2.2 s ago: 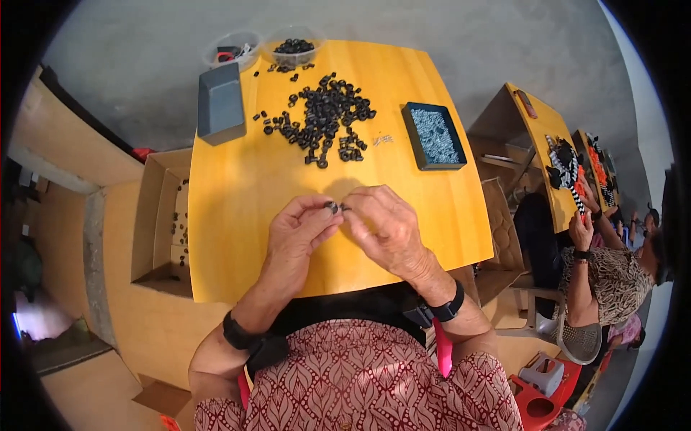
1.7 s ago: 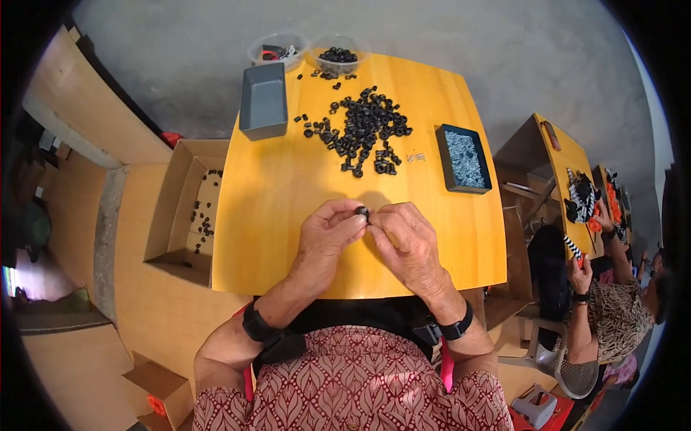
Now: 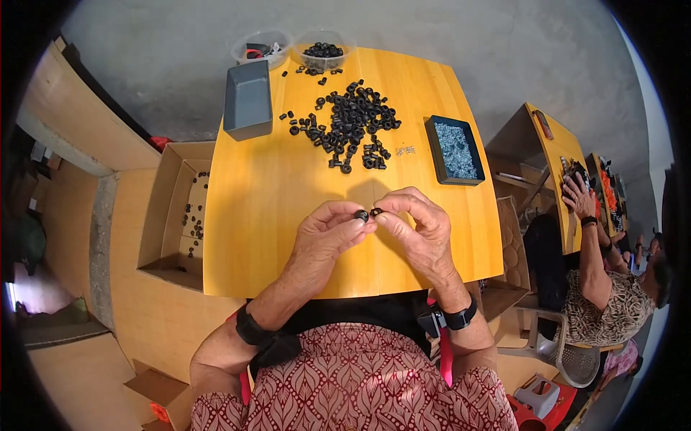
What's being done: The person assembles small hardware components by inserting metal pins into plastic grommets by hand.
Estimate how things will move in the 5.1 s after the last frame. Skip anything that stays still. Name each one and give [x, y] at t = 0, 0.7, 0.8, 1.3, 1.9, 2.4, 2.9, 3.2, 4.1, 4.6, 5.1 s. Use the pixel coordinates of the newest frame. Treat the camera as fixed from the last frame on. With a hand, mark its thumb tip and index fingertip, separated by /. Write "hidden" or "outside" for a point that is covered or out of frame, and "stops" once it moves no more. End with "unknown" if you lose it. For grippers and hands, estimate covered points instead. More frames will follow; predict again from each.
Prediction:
black plastic ring grommet: [361, 215] [365, 220] [365, 219] [365, 219] [367, 219] [365, 221] [366, 226] [370, 228] [366, 224] [369, 228] [371, 232]
left hand: [357, 221]/[359, 208] [362, 226]/[370, 213] [361, 225]/[369, 212] [362, 225]/[371, 212] [361, 225]/[369, 210] [361, 226]/[367, 213] [364, 231]/[370, 221] [364, 231]/[370, 221] [361, 225]/[370, 222] [362, 222]/[371, 221] [365, 230]/[372, 229]
right hand: [380, 218]/[381, 208] [380, 222]/[379, 211] [380, 222]/[379, 211] [381, 223]/[379, 211] [379, 225]/[378, 212] [375, 227]/[373, 213] [374, 233]/[374, 216] [374, 239]/[373, 218] [363, 241]/[369, 205] [369, 234]/[375, 212] [369, 239]/[376, 220]

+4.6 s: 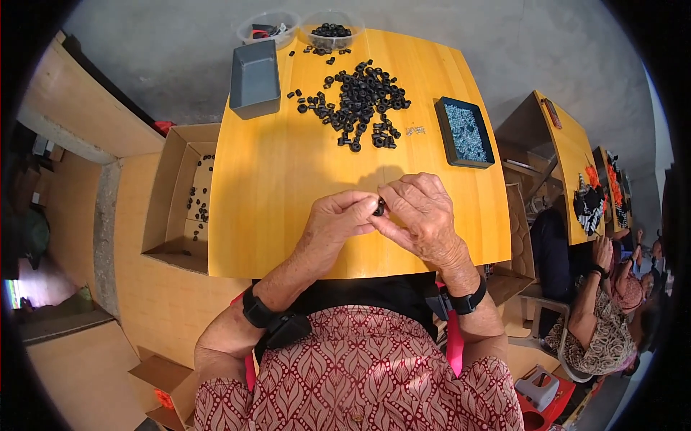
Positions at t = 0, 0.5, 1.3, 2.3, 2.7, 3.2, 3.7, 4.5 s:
black plastic ring grommet: [379, 207] [381, 211] [374, 220] [377, 215] [374, 213] [376, 215] [352, 229] hidden
left hand: [371, 200]/[380, 201] [375, 209]/[382, 209] [371, 208]/[377, 213] [375, 218]/[378, 219] [372, 219]/[374, 212] [373, 216]/[374, 214] [354, 186]/[377, 188] [368, 207]/[367, 189]
right hand: [378, 214]/[385, 191] [378, 219]/[386, 200] [374, 224]/[387, 217] [379, 226]/[391, 219] [376, 226]/[387, 219] [377, 228]/[389, 217] [346, 238]/[355, 225] [366, 214]/[384, 206]

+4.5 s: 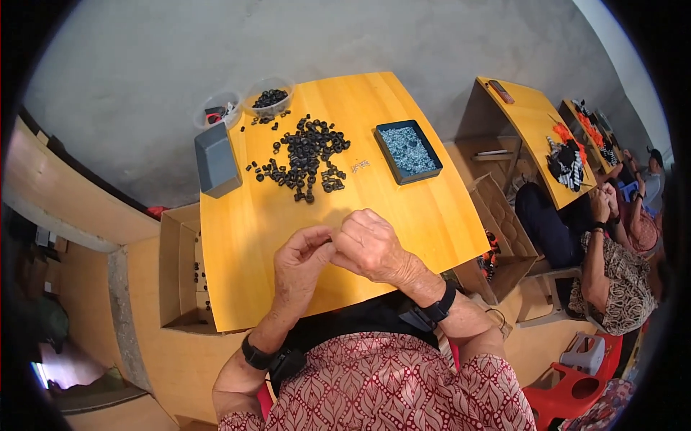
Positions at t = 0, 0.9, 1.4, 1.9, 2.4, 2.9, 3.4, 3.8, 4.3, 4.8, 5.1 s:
black plastic ring grommet: [347, 143] [347, 143] [347, 143] [348, 147] [349, 151] [331, 180] [312, 213] [310, 212] [323, 215] [323, 228] [325, 226]
left hand: [330, 244]/[327, 229] [211, 247]/[216, 237] [264, 240]/[271, 232] [312, 235]/[321, 228] [316, 225]/[325, 221] [313, 210]/[314, 204] [312, 216]/[313, 205] [311, 215]/[313, 203] [314, 216]/[320, 207] [317, 227]/[322, 218] [319, 227]/[324, 220]
right hand: [331, 251]/[342, 240] [370, 247]/[366, 240] [436, 151]/[434, 145] [356, 149]/[356, 141] [350, 157]/[354, 149] [319, 220]/[323, 209] [361, 158]/[362, 152] [354, 170]/[353, 163] [368, 219]/[360, 210] [351, 204]/[346, 197] [376, 164]/[374, 156]

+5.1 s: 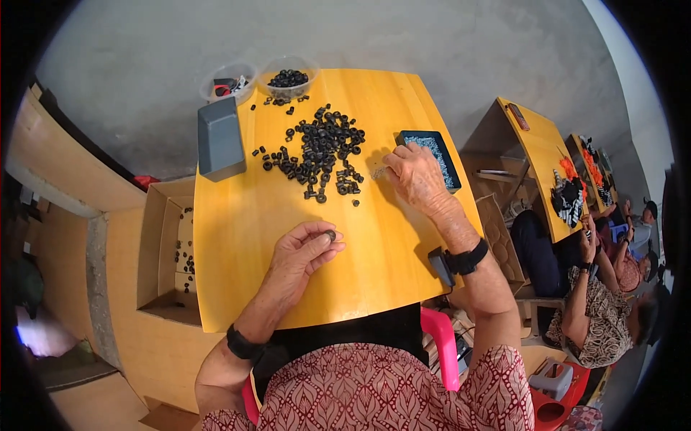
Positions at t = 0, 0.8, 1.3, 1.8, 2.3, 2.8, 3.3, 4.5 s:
small metal pin: hidden hidden hidden hidden hidden hidden [369, 180] [340, 250]
right hand: [389, 172]/[388, 163] [395, 172]/[389, 164] [389, 176]/[390, 172] [402, 171]/[398, 162] [419, 160]/[418, 153] [381, 169]/[381, 162] [376, 181]/[375, 178] [348, 253]/[349, 245]

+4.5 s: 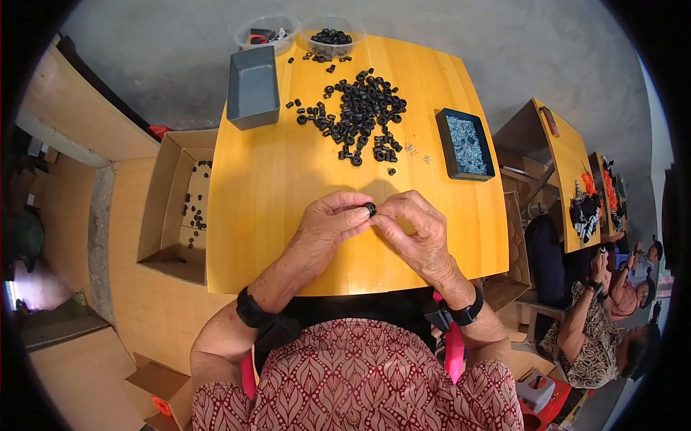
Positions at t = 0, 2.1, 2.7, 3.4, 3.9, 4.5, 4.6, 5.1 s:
black plastic ring grommet: [369, 209] [371, 203] [371, 205] [373, 209] [373, 209] [383, 216] stops
small black plastic insert: [392, 171] [382, 211] [381, 216] [385, 218] [384, 218] [396, 217] [396, 216] [392, 220]
left hand: [363, 210]/[367, 200] [365, 208]/[368, 196] [368, 214]/[368, 199] [371, 217]/[372, 201] [370, 218]/[372, 202] [377, 218]/[383, 207] stops
right hand: [381, 221]/[384, 212] [383, 219]/[386, 205] [384, 221]/[387, 208] [387, 227]/[391, 213] [388, 226]/[389, 211] [401, 224]/[402, 209] stops

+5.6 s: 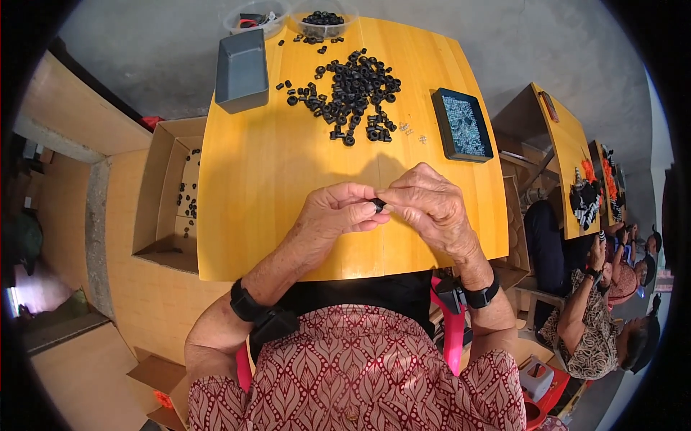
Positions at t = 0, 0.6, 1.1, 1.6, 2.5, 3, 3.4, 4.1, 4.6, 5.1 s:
black plastic ring grommet: [377, 205] [374, 202] [375, 205] [377, 198] [379, 206] [376, 206] [376, 199] [378, 186] [398, 20] [398, 20]
left hand: [371, 204]/[376, 196] [369, 204]/[375, 194] [368, 201]/[375, 197] [370, 198]/[378, 195] [371, 209]/[378, 200] [371, 209]/[377, 206] [374, 206]/[381, 206] [368, 194]/[378, 204] [303, 152]/[307, 147] [280, 156]/[286, 153]
right hand: [392, 209]/[382, 194] [380, 213]/[382, 191] [377, 214]/[379, 194] [383, 209]/[382, 188] [383, 219]/[388, 203] [379, 220]/[385, 204] [374, 218]/[384, 194] [379, 209]/[388, 203] [418, 201]/[426, 203] [532, 122]/[536, 114]

